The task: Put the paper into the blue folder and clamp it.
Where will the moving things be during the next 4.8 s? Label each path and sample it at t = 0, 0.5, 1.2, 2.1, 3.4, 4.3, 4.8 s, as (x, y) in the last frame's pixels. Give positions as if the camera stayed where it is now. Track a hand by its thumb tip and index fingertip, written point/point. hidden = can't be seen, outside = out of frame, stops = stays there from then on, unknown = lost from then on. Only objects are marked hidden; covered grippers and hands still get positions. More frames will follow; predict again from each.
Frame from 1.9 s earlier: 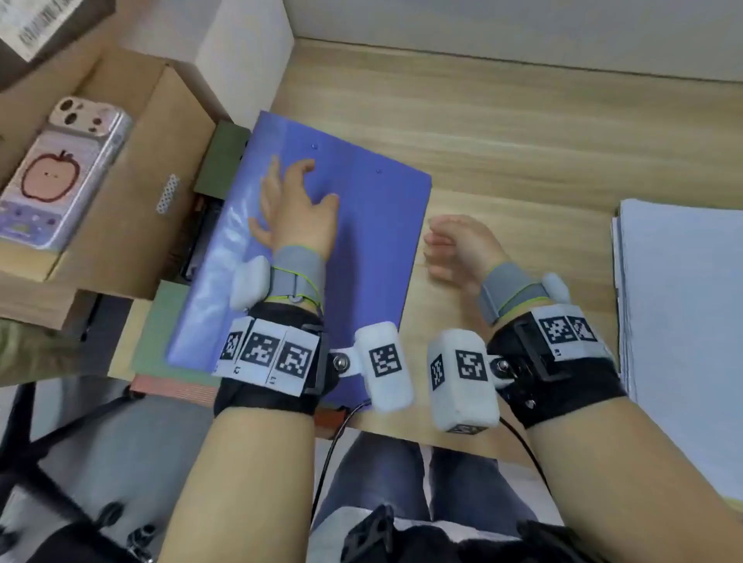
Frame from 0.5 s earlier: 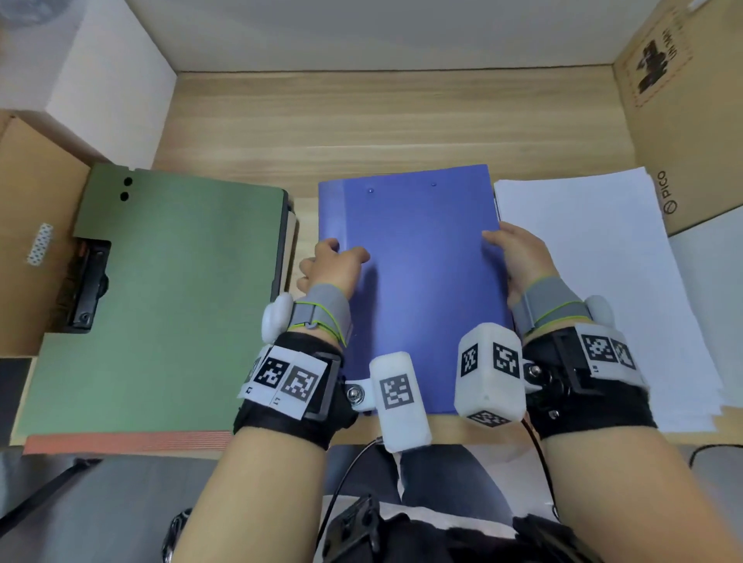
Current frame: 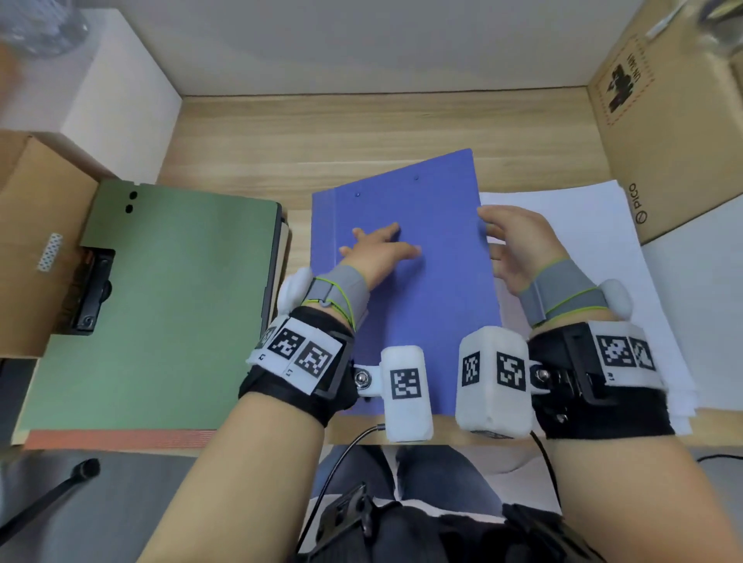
blue folder: (406, 284) (399, 279) (331, 291) (328, 302) (300, 305) stops
sheaf of white paper: (586, 284) (586, 284) (586, 284) (586, 284) (557, 289) (560, 271) (475, 96)
left hand: (420, 249)/(394, 222) (417, 176)/(384, 148) (142, 206)/(169, 173) (167, 263)/(185, 217) (516, 268)/(511, 271) (506, 280)/(511, 263) (377, 166)/(384, 143)
right hand: (473, 211)/(463, 211) (404, 122)/(379, 132) (365, 289)/(371, 252) (349, 291)/(360, 252) (579, 295)/(626, 274) (575, 275)/(643, 263) (539, 160)/(561, 141)

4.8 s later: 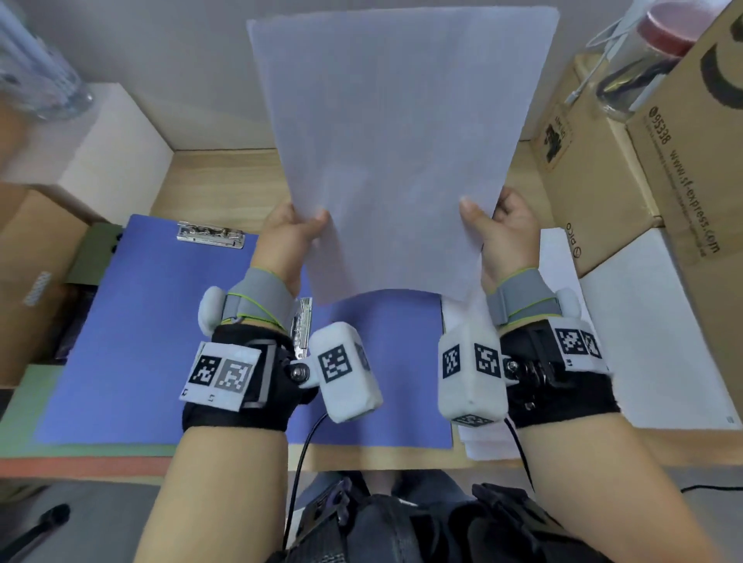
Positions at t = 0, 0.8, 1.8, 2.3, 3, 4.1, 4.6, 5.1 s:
sheaf of white paper: (401, 157) (361, 211) (365, 313) (365, 327) (362, 326) (343, 328) stops
left hand: (324, 212)/(327, 194) (320, 242)/(318, 224) (297, 287)/(291, 303) (290, 356)/(278, 330) (299, 305)/(295, 308) (291, 288)/(291, 306) (287, 358)/(275, 324) (289, 358)/(279, 325)
right hand: (460, 206)/(473, 192) (412, 250)/(420, 232) (414, 313)/(418, 306) (413, 327)/(420, 321) (412, 330)/(419, 323) (397, 328)/(411, 318) (398, 327)/(410, 321) (397, 325)/(416, 309)

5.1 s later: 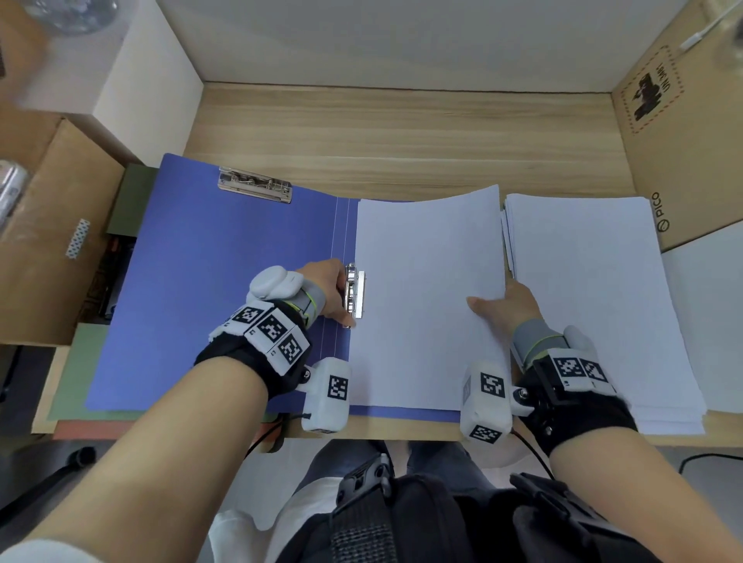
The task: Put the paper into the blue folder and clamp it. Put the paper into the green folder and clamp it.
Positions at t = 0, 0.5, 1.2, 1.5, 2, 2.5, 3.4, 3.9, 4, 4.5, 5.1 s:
blue folder: (319, 300) (319, 300) (281, 302) (280, 302) (407, 280) (434, 304) (401, 187) (393, 152) (401, 146) (407, 137) (406, 141)
sheaf of white paper: (430, 302) (376, 321) (376, 321) (376, 321) (376, 321) hidden hidden hidden hidden hidden hidden
left hand: (353, 325)/(340, 289) (273, 226)/(266, 214) (161, 219)/(160, 202) (218, 171)/(253, 159) (394, 174)/(395, 186) (392, 252)/(355, 238) (298, 104)/(298, 104) (319, 158)/(275, 163) (328, 166)/(295, 172) (341, 193)/(315, 189) (375, 183)/(380, 176)
right hand: (467, 295)/(483, 279) (361, 233)/(377, 211) (241, 244)/(274, 227) (207, 150)/(242, 155) (430, 176)/(409, 147) (498, 274)/(488, 253) (469, 180)/(508, 154) (494, 186)/(501, 189) (498, 184)/(499, 188) (472, 186)/(488, 185) (425, 180)/(418, 167)

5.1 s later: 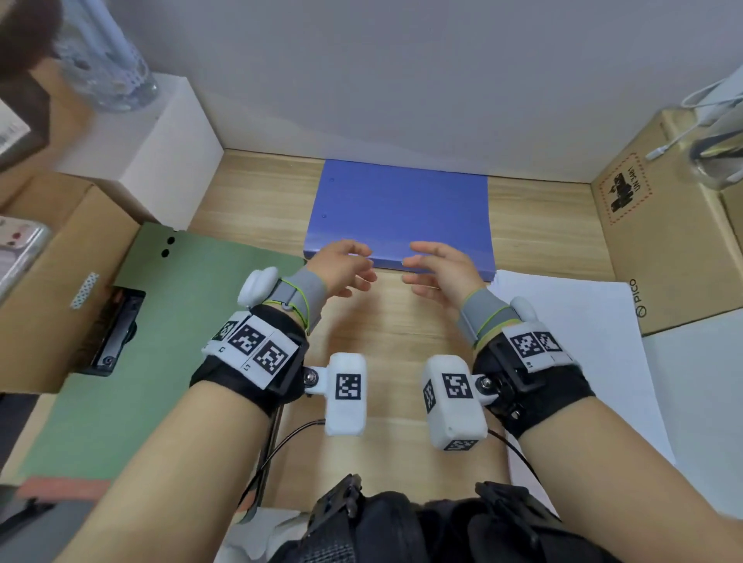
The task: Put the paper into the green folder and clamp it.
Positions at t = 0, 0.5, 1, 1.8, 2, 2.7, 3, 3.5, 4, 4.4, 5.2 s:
green folder with black inside: (168, 342) (218, 344) (222, 350) (379, 368) (398, 378) (418, 382) (414, 389) (335, 374) (326, 377) (322, 378) (301, 375)
left hand: (367, 259)/(372, 251) (197, 307)/(168, 274) (162, 300)/(137, 287) (344, 289)/(304, 287) (357, 307)/(321, 300) (450, 320)/(411, 308) (481, 311)/(432, 281) (277, 274)/(290, 215) (176, 315)/(172, 290) (179, 308)/(149, 259) (505, 352)/(495, 353)
right hand: (412, 261)/(407, 246) (305, 333)/(310, 316) (288, 345)/(283, 336) (464, 349)/(458, 331) (485, 358)/(487, 337) (480, 330)/(469, 306) (433, 304)/(432, 285) (366, 340)/(368, 305) (356, 353)/(367, 316) (350, 356)/(363, 319) (573, 360)/(592, 336)

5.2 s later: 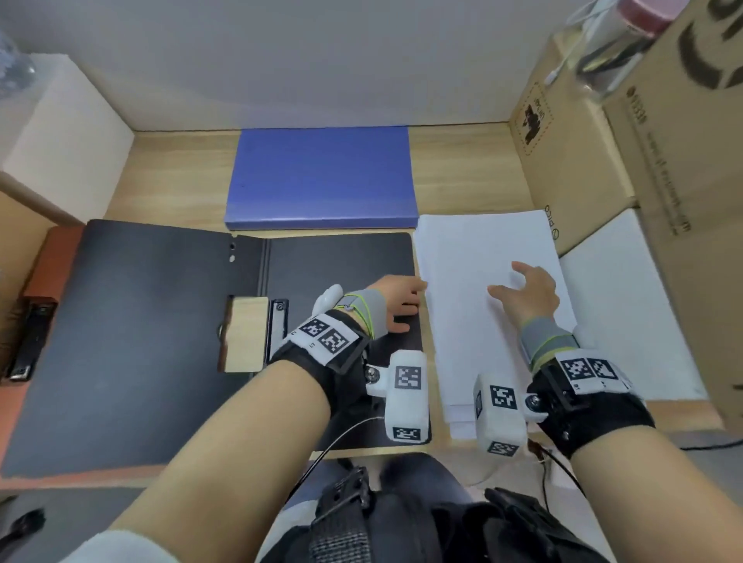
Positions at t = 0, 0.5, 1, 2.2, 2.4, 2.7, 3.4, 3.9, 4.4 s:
sheaf of white paper: (490, 302) (491, 304) (501, 300) (367, 196) (364, 199) (366, 197) (370, 246) (365, 328) (369, 329)
left hand: (425, 286)/(423, 291) (452, 295)/(444, 295) (459, 298)/(461, 289) (288, 229)/(283, 197) (291, 238)/(284, 207) (296, 237)/(294, 207) (280, 280)/(305, 257) (267, 318)/(259, 327) (288, 322)/(268, 317)
right hand: (494, 286)/(513, 263) (514, 311)/(549, 287) (508, 311)/(543, 288) (411, 216)/(416, 193) (404, 223)/(410, 202) (403, 232)/(410, 210) (412, 251)/(410, 238) (396, 325)/(403, 318) (401, 322)/(405, 314)

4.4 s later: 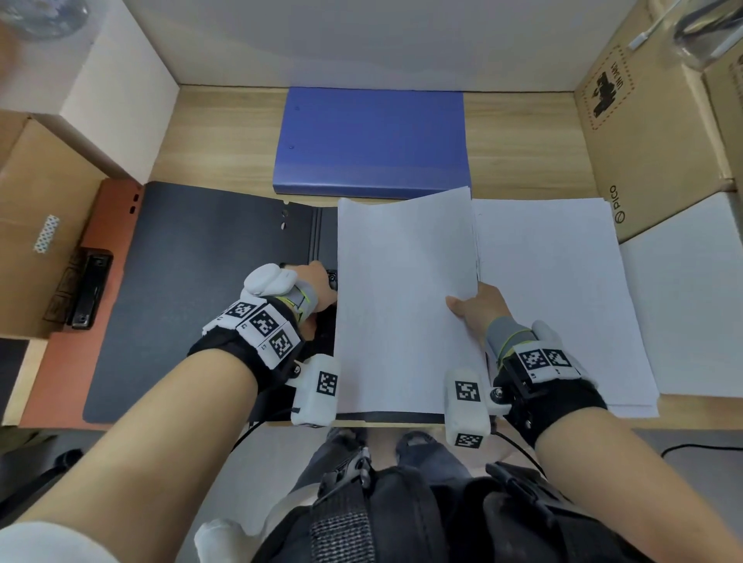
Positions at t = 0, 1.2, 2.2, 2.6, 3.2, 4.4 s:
green folder with black inside: (284, 308) (284, 308) (288, 307) (256, 296) (381, 293) (379, 277)
sheaf of white paper: (406, 304) (402, 307) (438, 275) (438, 275) (438, 275) (312, 255)
left hand: (334, 290)/(313, 284) (342, 297)/(309, 286) (159, 250)/(137, 239) (158, 195)/(169, 145) (372, 226)/(356, 196) (303, 151)/(294, 167)
right hand: (450, 299)/(452, 291) (444, 289)/(466, 267) (245, 283)/(270, 263) (217, 235)/(247, 229) (411, 197)/(391, 189) (433, 237)/(434, 219)

